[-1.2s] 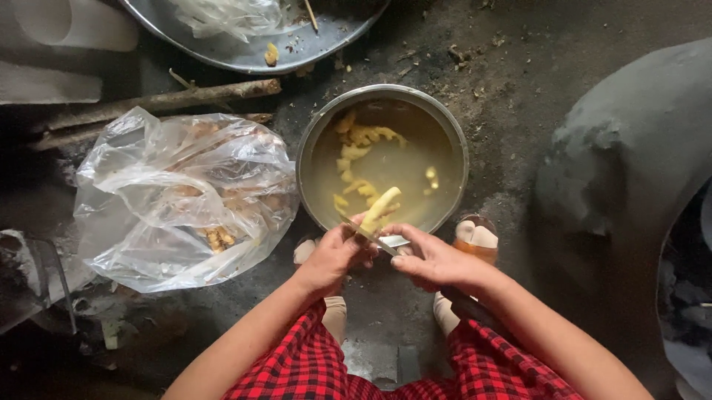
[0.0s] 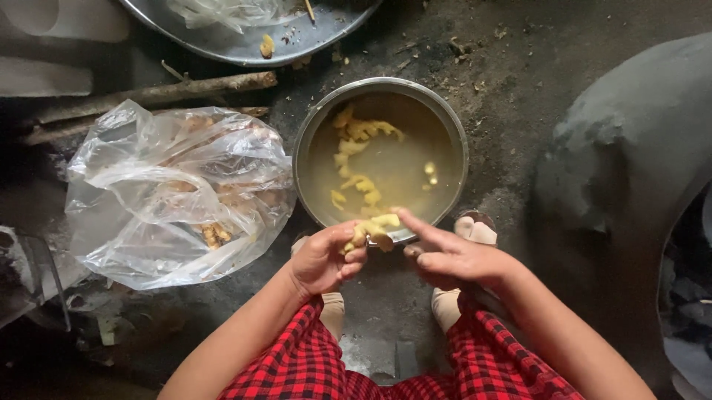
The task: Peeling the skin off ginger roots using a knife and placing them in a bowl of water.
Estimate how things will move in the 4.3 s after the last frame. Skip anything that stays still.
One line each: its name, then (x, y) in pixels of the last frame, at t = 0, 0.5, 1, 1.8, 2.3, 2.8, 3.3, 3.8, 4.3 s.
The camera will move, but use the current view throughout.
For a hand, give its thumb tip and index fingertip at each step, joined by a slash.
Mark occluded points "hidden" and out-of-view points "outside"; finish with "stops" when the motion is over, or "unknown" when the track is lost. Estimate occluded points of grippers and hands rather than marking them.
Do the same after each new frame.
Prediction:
peeled yellow ginger root: (369, 229) (365, 245) (360, 229) (360, 221) (350, 216) (355, 223) (368, 215) (366, 221) (371, 244)
knife with dark handle: (413, 252) (389, 260) (389, 235) (391, 218) (406, 168) (378, 233) (379, 230) (429, 201) (428, 185)
left hand: (354, 226)/(375, 226) (347, 246)/(347, 253) (351, 222)/(362, 228) (355, 225)/(369, 217) (338, 213)/(357, 216) (349, 222)/(352, 236) (372, 240)/(364, 267) (363, 232)/(372, 222) (364, 259)/(374, 240)
right hand: (424, 261)/(402, 216) (410, 280)/(387, 225) (408, 262)/(401, 216) (401, 244)/(394, 200) (412, 199)/(404, 164) (386, 252)/(378, 197) (386, 259)/(390, 194) (428, 210)/(412, 174) (407, 246)/(395, 200)

